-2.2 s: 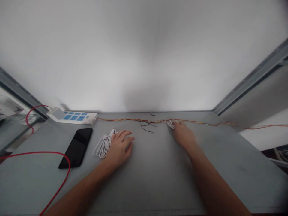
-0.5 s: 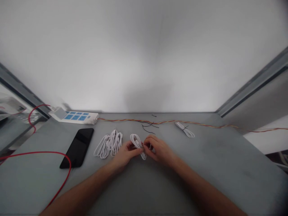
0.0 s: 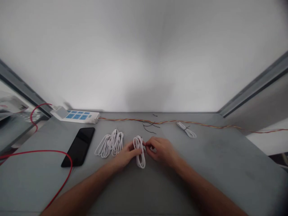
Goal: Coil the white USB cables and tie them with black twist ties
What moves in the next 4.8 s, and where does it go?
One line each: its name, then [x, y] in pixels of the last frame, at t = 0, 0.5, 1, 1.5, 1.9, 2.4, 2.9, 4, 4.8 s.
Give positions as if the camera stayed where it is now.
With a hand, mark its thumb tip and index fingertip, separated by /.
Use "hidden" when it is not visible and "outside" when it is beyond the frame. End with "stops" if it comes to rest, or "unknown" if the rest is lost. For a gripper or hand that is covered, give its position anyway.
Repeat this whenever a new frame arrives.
white USB cable: [140, 151] [132, 148] [131, 143] [127, 139] [128, 140] [127, 136] [124, 139] stops
white USB cable: [186, 129] [186, 129] [186, 129] [186, 129] [186, 129] [183, 125] [169, 127] [138, 144] [140, 147]
black twist tie: [144, 146] [144, 139] [143, 140] [143, 140] [154, 126] stops
black twist tie: [186, 128] [186, 128] [186, 128] [186, 128] [186, 128] [177, 127] [169, 126] [142, 143] [143, 146]
left hand: [144, 151]/[144, 145] [130, 136]/[142, 136] [140, 142]/[137, 146] [137, 139]/[135, 138] [135, 141]/[132, 132] [131, 143]/[136, 135] [138, 146]/[142, 141] [141, 141]/[140, 141] [144, 146]/[142, 145]
right hand: [147, 146]/[146, 147] [150, 141]/[150, 143] [149, 143]/[149, 145] [149, 142]/[149, 144] [153, 133]/[153, 135] [182, 125]/[182, 122] [171, 126]/[167, 125] [146, 147]/[144, 149] [147, 147]/[147, 150]

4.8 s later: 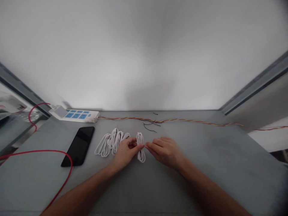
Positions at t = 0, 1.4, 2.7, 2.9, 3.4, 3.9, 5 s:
white USB cable: [141, 146] [127, 138] [133, 141] [137, 142] [140, 143] [154, 145] [147, 135]
black twist tie: [144, 145] [147, 138] [161, 126] stops
left hand: [145, 145]/[143, 144] [138, 139]/[137, 137] [135, 139]/[138, 136] [139, 141]/[142, 138] [143, 143]/[144, 140] [138, 139]/[139, 137] [124, 127]/[124, 128]
right hand: [147, 146]/[148, 149] [155, 137]/[158, 140] [163, 124]/[164, 120] [148, 138]/[148, 138] [146, 142]/[149, 142] [161, 125]/[162, 127] [172, 118]/[170, 122]

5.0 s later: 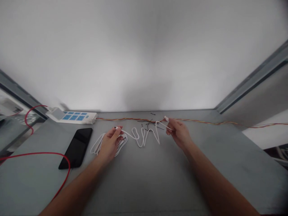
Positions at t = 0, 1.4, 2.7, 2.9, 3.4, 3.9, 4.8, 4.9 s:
left hand: [122, 128]/[121, 129] [127, 137]/[130, 133] [129, 138]/[131, 136] [129, 139]/[131, 136] [129, 138]/[131, 136] [129, 139]/[131, 137] [131, 141]/[133, 141] [131, 141]/[132, 143]
right hand: [168, 118]/[166, 122] [154, 136]/[155, 135] [154, 138]/[156, 137] [154, 138]/[156, 138] [154, 141]/[156, 139] [154, 142]/[156, 140] [152, 139]/[152, 141] [151, 138]/[151, 142]

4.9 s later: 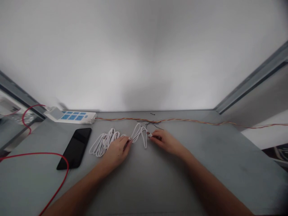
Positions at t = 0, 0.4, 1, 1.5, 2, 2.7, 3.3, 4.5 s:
white USB cable: [140, 134] [139, 136] [140, 135] [137, 130] [139, 130] [137, 129] [137, 129] [141, 128]
left hand: [131, 141]/[132, 143] [133, 148]/[129, 145] [133, 143]/[129, 143] [133, 138]/[123, 138] [134, 138]/[132, 138] [134, 139]/[127, 139] [135, 140]/[133, 132] [131, 135]/[132, 130]
right hand: [150, 138]/[151, 142] [145, 145]/[150, 139] [145, 144]/[151, 138] [147, 138]/[157, 133] [152, 133]/[162, 129] [148, 134]/[159, 133] [147, 135]/[159, 133] [154, 129]/[164, 129]

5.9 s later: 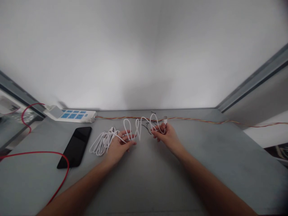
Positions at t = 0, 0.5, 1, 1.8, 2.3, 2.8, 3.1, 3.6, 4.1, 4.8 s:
white USB cable: [140, 127] [140, 127] [140, 127] [140, 128] [139, 142] [138, 150] [136, 151] [136, 152] [139, 150] [138, 141]
left hand: [136, 140]/[131, 132] [136, 140]/[131, 131] [136, 140]/[131, 132] [136, 142]/[132, 133] [142, 150]/[143, 141] [148, 162]/[144, 137] [141, 157]/[141, 137] [142, 160]/[140, 135] [140, 154]/[140, 135] [139, 143]/[141, 145]
right hand: [151, 130]/[163, 129] [151, 130]/[163, 129] [151, 131]/[163, 129] [149, 134]/[156, 128] [139, 147]/[138, 149] [137, 150]/[135, 146] [138, 150]/[136, 155] [137, 158]/[135, 157] [138, 150]/[137, 147] [158, 129]/[156, 127]

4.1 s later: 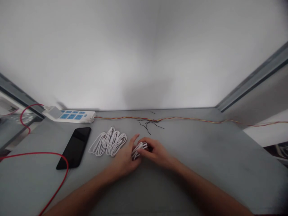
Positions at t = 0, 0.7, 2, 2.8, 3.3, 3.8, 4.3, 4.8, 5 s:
white USB cable: [139, 150] [138, 141] [137, 138] [140, 141] [141, 142] [141, 141] [141, 140] [143, 141] [141, 145]
black twist tie: [159, 126] [158, 125] [157, 123] [145, 144] [137, 147] [138, 148] [138, 147] [139, 147] [142, 144]
left hand: [140, 154]/[140, 135] [139, 143]/[141, 145] [137, 140]/[135, 148] unknown
right hand: [137, 150]/[137, 147] [157, 129]/[156, 127] [158, 125]/[156, 123] [141, 147]/[145, 152] [136, 145]/[141, 155] [137, 148]/[139, 153] [137, 147]/[138, 151] [138, 147]/[141, 150] [142, 144]/[144, 148]

